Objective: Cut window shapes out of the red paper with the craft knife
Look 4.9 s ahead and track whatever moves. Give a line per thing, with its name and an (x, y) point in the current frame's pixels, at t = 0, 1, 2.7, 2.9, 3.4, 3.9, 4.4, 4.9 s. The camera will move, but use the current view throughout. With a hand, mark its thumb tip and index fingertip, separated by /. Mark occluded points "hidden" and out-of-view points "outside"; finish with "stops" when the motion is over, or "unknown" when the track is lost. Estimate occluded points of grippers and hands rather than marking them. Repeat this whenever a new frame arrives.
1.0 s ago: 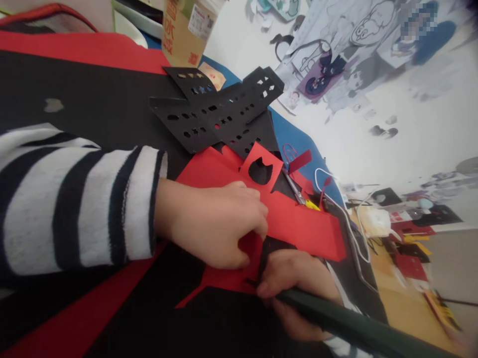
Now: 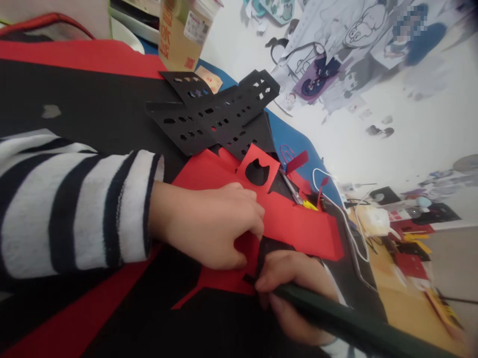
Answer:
dark green craft knife: (357, 325) (360, 324) hidden (356, 270) (349, 293) (346, 297) (305, 319) (301, 310)
red paper piece with cut-outs: (270, 217) (271, 218) (265, 227) (256, 217) (254, 223) stops
left hand: (241, 258)/(239, 259) (242, 258)/(240, 257) (217, 264)/(267, 217) (214, 258)/(263, 212) (220, 255)/(259, 213) stops

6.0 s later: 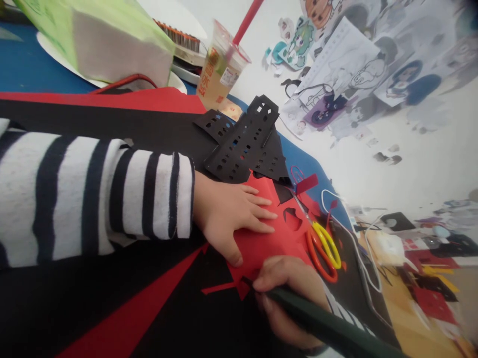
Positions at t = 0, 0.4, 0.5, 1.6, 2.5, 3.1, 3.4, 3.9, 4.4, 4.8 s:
dark green craft knife: (327, 325) (332, 328) (326, 328) (338, 263) (342, 271) (344, 272) (344, 273) (348, 296) (345, 313) (344, 310)
right hand: (267, 292)/(258, 295) (269, 289)/(261, 295) (268, 290)/(258, 297) (269, 296)/(263, 280) (269, 296)/(262, 288) (271, 296)/(264, 288) (269, 296)/(263, 288) (266, 282)/(260, 287) (264, 285)/(257, 295) (266, 283)/(261, 289)

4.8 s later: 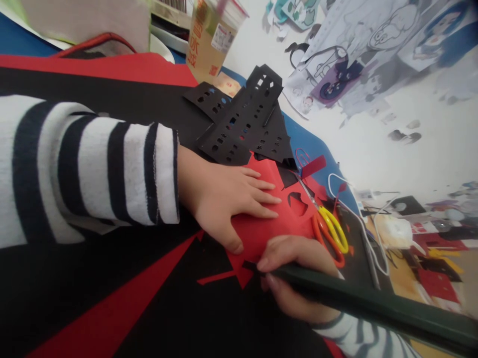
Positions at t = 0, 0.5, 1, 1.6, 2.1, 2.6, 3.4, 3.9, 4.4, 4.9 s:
dark green craft knife: (358, 301) (352, 301) (354, 304) (354, 304) (359, 307) (365, 302) outside (405, 322) outside outside
red paper piece with cut-outs: (270, 225) (270, 225) (270, 225) (270, 225) (270, 225) (270, 224) (294, 220) (296, 216) (314, 245) (306, 239)
left hand: (242, 253)/(278, 221) (241, 252)/(277, 220) (240, 253)/(276, 219) (241, 252)/(277, 221) (240, 253)/(281, 224) (240, 252)/(277, 220) (246, 248)/(267, 235) (283, 220)/(273, 216) (289, 258)/(284, 258) (275, 275)/(272, 274)
right hand: (267, 270)/(262, 278) (268, 271)/(263, 280) (270, 271)/(264, 280) (266, 271)/(256, 284) (268, 272)/(256, 289) (270, 269)/(259, 288) (410, 213)/(382, 205) (321, 283)/(338, 267) (308, 306)/(328, 294) (307, 287)/(331, 277)

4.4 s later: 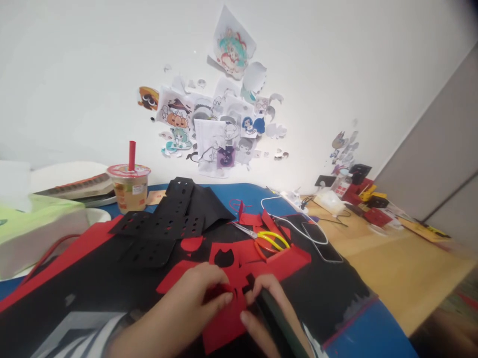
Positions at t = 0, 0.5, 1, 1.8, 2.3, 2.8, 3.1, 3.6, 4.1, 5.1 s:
dark green craft knife: (280, 326) (285, 322) (292, 315) (270, 313) (276, 306) (273, 313) (271, 312) (275, 311) (276, 298) (269, 321)
red paper piece with cut-outs: (238, 278) (234, 277) (233, 267) (222, 258) (221, 259) (222, 258) (222, 256) (221, 256) (221, 256) (225, 250)
left hand: (227, 298)/(228, 299) (226, 315)/(225, 316) (232, 300)/(227, 306) (225, 284)/(219, 294) (227, 285)/(220, 295) (226, 284)/(224, 290) (228, 282)/(223, 289) (230, 280)/(226, 286) stops
right hand: (242, 318)/(250, 302) (237, 308)/(250, 290) (240, 293)/(252, 278) (230, 282)/(244, 267) (230, 278)/(245, 264) (230, 279)/(243, 265) (232, 278)/(245, 263) (234, 275)/(245, 261) (232, 273)/(245, 261) (233, 280)/(243, 266)

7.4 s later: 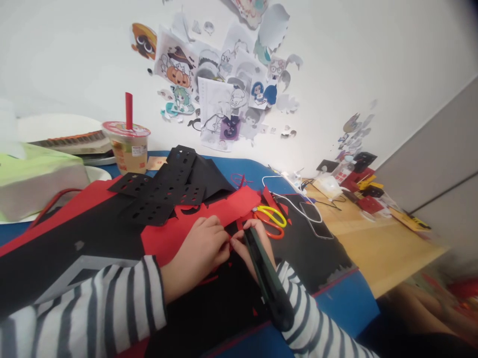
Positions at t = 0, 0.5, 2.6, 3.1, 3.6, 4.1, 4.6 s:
dark green craft knife: (267, 276) (271, 266) (261, 270) (261, 270) (266, 277) (273, 212) (263, 218)
left hand: (228, 242)/(225, 249) (230, 234)/(230, 243) (242, 240)/(238, 243) (235, 238)/(242, 240) (234, 241)/(243, 245) (233, 241)/(241, 245) (234, 245)/(236, 245)

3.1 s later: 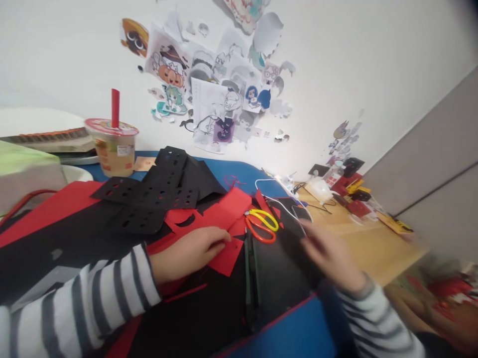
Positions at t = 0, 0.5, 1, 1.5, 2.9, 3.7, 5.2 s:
dark green craft knife: (252, 278) (257, 285) (265, 218) (256, 224) (253, 222) stops
right hand: (310, 243)/(301, 231) (256, 245)/(249, 254) (254, 224)/(246, 229) (232, 237)/(240, 239) stops

